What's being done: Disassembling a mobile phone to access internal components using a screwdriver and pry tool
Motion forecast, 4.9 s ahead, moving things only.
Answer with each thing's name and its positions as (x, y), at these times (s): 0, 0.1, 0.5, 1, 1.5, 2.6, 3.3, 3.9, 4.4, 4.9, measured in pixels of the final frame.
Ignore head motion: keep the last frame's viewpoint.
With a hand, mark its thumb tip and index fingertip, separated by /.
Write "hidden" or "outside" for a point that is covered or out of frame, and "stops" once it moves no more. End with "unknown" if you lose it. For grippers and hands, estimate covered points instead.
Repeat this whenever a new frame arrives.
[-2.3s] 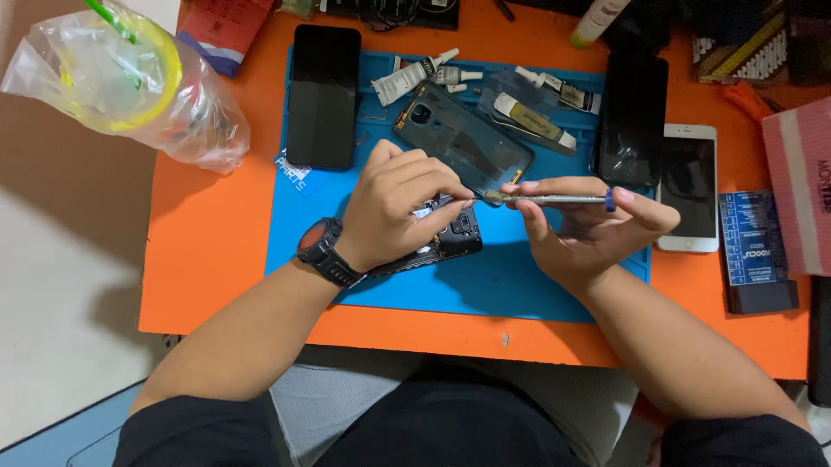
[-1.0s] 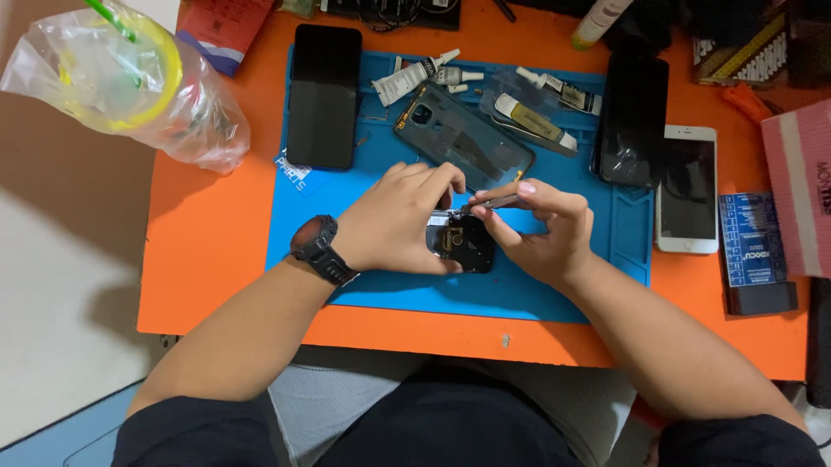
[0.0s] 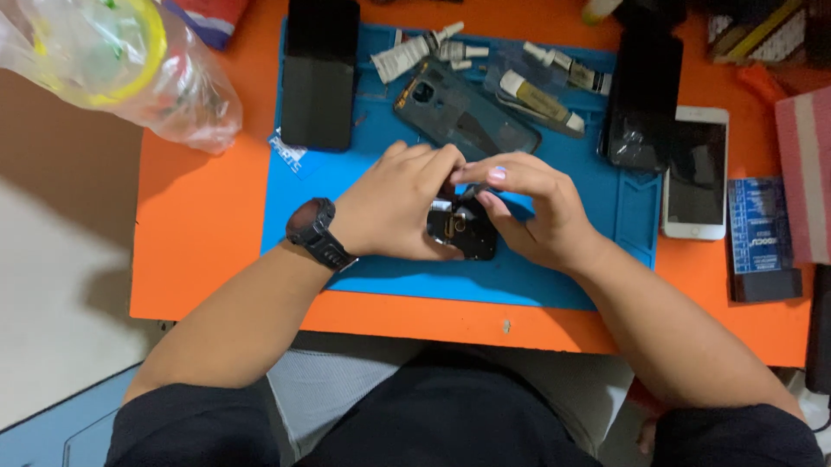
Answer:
silver screwdriver with blue cap: (478, 188) (480, 185) (491, 169) (492, 170) (540, 143) (558, 141) (559, 153) (592, 135) (607, 119) (597, 128)
left hand: (463, 261)/(456, 183) (463, 260)/(456, 179) (455, 255)/(456, 177) (454, 236)/(455, 190) (461, 202)/(461, 195) (474, 174)/(476, 178) (476, 175)/(481, 178) (465, 263)/(482, 177) (485, 248)/(473, 180) (488, 243)/(467, 185)
right hand: (473, 194)/(481, 173) (472, 189)/(487, 166) (473, 184)/(503, 144) (477, 180)/(508, 141) (515, 162)/(584, 120) (531, 158)/(612, 114) (533, 160)/(614, 139) (561, 140)/(655, 120) (578, 125)/(673, 102) (567, 136)/(660, 118)

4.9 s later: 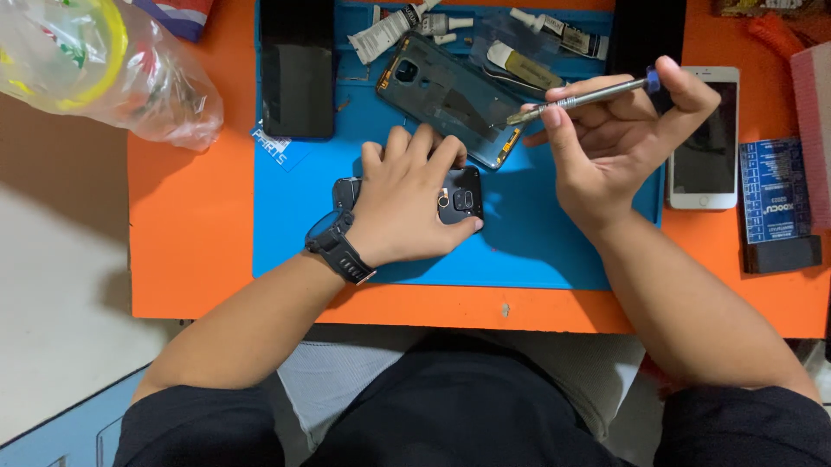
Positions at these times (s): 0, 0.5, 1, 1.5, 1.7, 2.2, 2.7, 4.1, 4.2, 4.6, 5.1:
silver screwdriver with blue cap: (584, 97) (523, 175) (506, 193) (489, 201) (484, 200) (489, 187) (466, 181) (481, 176) (489, 173) (495, 152) (478, 99)
teal smartphone body: (435, 201) (431, 200) (432, 200) (432, 201) (431, 203) (442, 206) (430, 198) (427, 199) (428, 197) (431, 196) (421, 186)
left hand: (482, 226)/(458, 167) (479, 227)/(453, 164) (479, 228)/(453, 167) (473, 227)/(452, 169) (477, 230)/(452, 169) (470, 236)/(476, 168) (465, 216)/(456, 159) (449, 226)/(451, 151) (448, 227)/(451, 150) (445, 227)/(447, 143) (445, 211)/(426, 140)
right hand: (555, 108)/(649, 81) (506, 188)/(559, 155) (492, 210)/(523, 177) (484, 221)/(502, 193) (489, 215)/(495, 191) (487, 204)/(486, 175) (477, 196)/(469, 161) (477, 192)/(474, 168) (473, 194)/(469, 162) (465, 168)/(482, 132) (500, 112)/(498, 101)

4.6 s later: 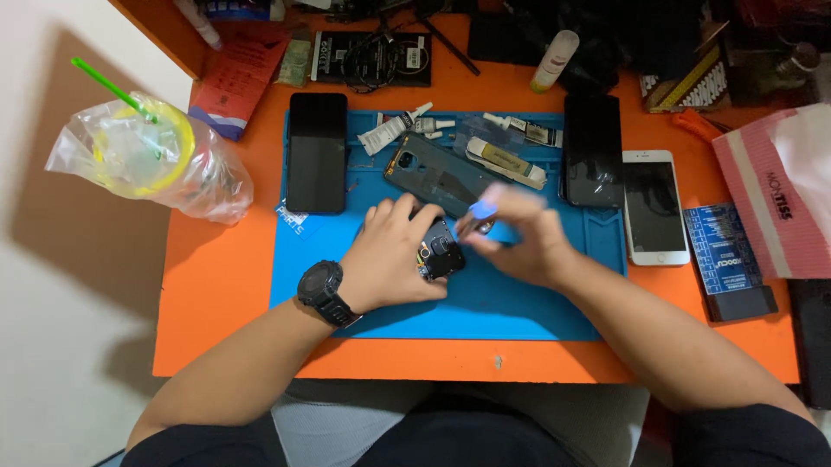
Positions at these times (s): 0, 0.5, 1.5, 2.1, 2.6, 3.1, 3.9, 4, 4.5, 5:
silver screwdriver with blue cap: (473, 221) (460, 181) hidden (458, 185) (458, 185) (458, 185) (458, 185) (458, 185) (458, 185) hidden
teal smartphone body: (426, 258) (417, 249) (429, 231) (390, 191) (354, 167) (380, 170) (407, 186) (406, 187) (413, 196) (450, 244)
teal phone back cover: (445, 176) (445, 176) (445, 176) (445, 176) (455, 196) (452, 127) (407, 183) (405, 185) (413, 196) (449, 243)
left hand: (440, 285)/(438, 214) (438, 270)/(421, 212) (431, 205)/(435, 178) (372, 161)/(379, 136) (293, 151)/(330, 116) (325, 152)/(362, 125) (355, 161)/(380, 136) (358, 161)/(382, 138) (373, 162)/(407, 147) (426, 202)/(458, 193)
right hand: (453, 233)/(464, 206) (480, 189)/(478, 180) (467, 203)/(463, 181) (487, 185)/(507, 157) (491, 217)/(497, 220) (502, 179)/(507, 141) (457, 233)/(459, 194) (451, 228)/(458, 191) (456, 233)/(459, 212) (493, 194)/(486, 211)

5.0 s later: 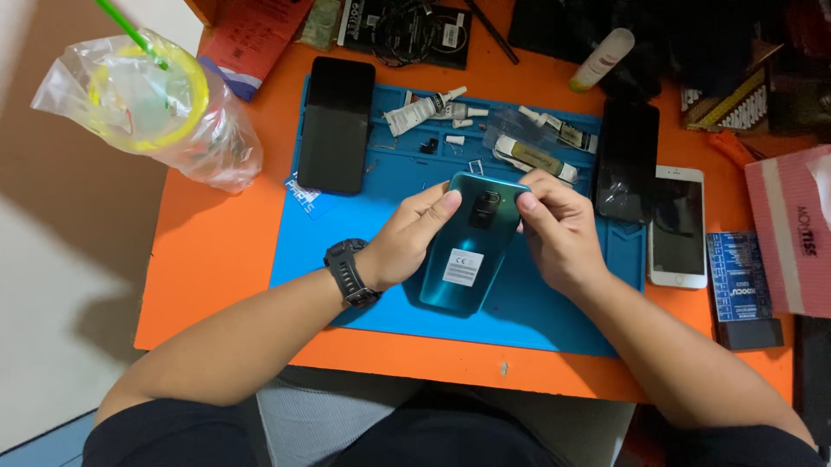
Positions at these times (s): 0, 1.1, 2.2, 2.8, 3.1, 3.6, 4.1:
teal smartphone body: (473, 243) (466, 184) (508, 93) (509, 103) (513, 114) (475, 161) (494, 210)
teal phone back cover: (473, 243) (467, 183) (512, 89) (515, 100) (519, 112) hidden hidden
left hand: (457, 196)/(491, 190) (429, 169)/(450, 178) (477, 162)/(482, 149) (484, 166)/(487, 156) (485, 178)/(461, 112) (494, 192)/(498, 193) (483, 180)/(510, 181)
right hand: (523, 195)/(512, 212) (481, 210)/(479, 188) (505, 175)/(493, 165) (503, 185)/(504, 155) (507, 184)/(511, 155) (506, 189)/(511, 159) (519, 188)/(505, 194)

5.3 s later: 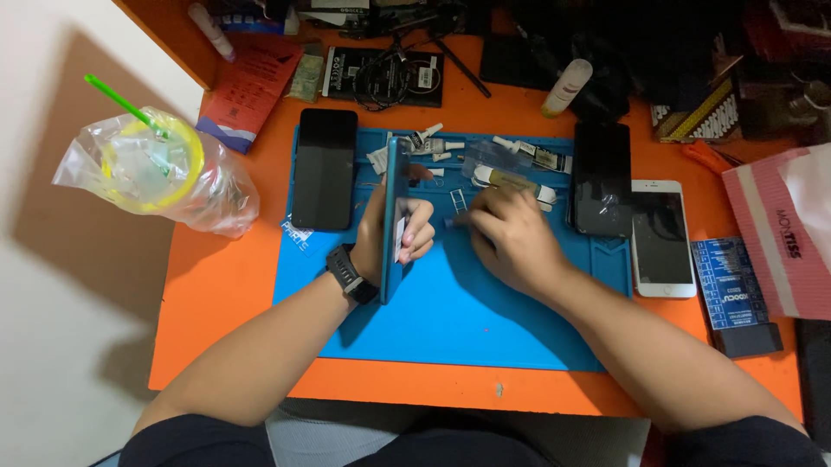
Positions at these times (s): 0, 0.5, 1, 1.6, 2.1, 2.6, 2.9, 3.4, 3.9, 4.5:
silver screwdriver with blue cap: (467, 218) (483, 257) stops
teal smartphone body: (395, 221) (418, 225) (445, 195) (470, 183) (456, 175) (453, 196) (440, 183) (422, 188) (424, 191) (416, 184)
SIM card tray: (458, 201) (458, 206) hidden hidden (514, 206) (512, 186) (502, 209) (491, 217) (488, 218) hidden
left hand: (383, 174)/(408, 235) (411, 186)/(424, 181) (449, 224)/(437, 156) (457, 212)/(446, 173) (444, 204)/(422, 151) (446, 208)/(423, 165) (423, 179)/(426, 159) (438, 200)/(416, 168) (441, 201)/(415, 162) (437, 193)/(409, 157)
right hand: (472, 226)/(465, 222) (462, 223)/(459, 205) (463, 233)/(464, 203) (465, 235)/(475, 224) (498, 208)/(499, 200) (501, 184)/(506, 191) (494, 206)/(493, 202) (488, 222)/(516, 208) (481, 222)/(511, 216) (459, 231)/(467, 210)

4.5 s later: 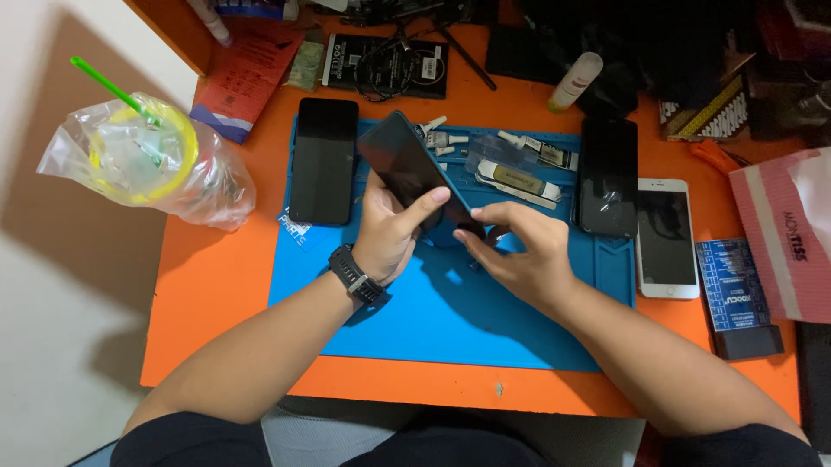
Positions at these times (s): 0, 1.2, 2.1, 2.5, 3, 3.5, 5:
teal smartphone body: (419, 179) (335, 142) (322, 156) stops
dark grey smartphone: (608, 175) (608, 175) (606, 163) (610, 160) (487, 180) (517, 197) (498, 171)
left hand: (441, 188)/(412, 150) (356, 191)/(294, 138) (436, 193)/(410, 146) (444, 201)/(434, 153) (501, 172)/(511, 156) (507, 213)/(517, 167) (449, 147)/(448, 131)
right hand: (463, 228)/(472, 207) (505, 199)/(514, 183) (572, 193)/(638, 129) (581, 176)/(644, 132) (508, 180)/(508, 157) (539, 170)/(520, 181) (491, 198)/(537, 173)

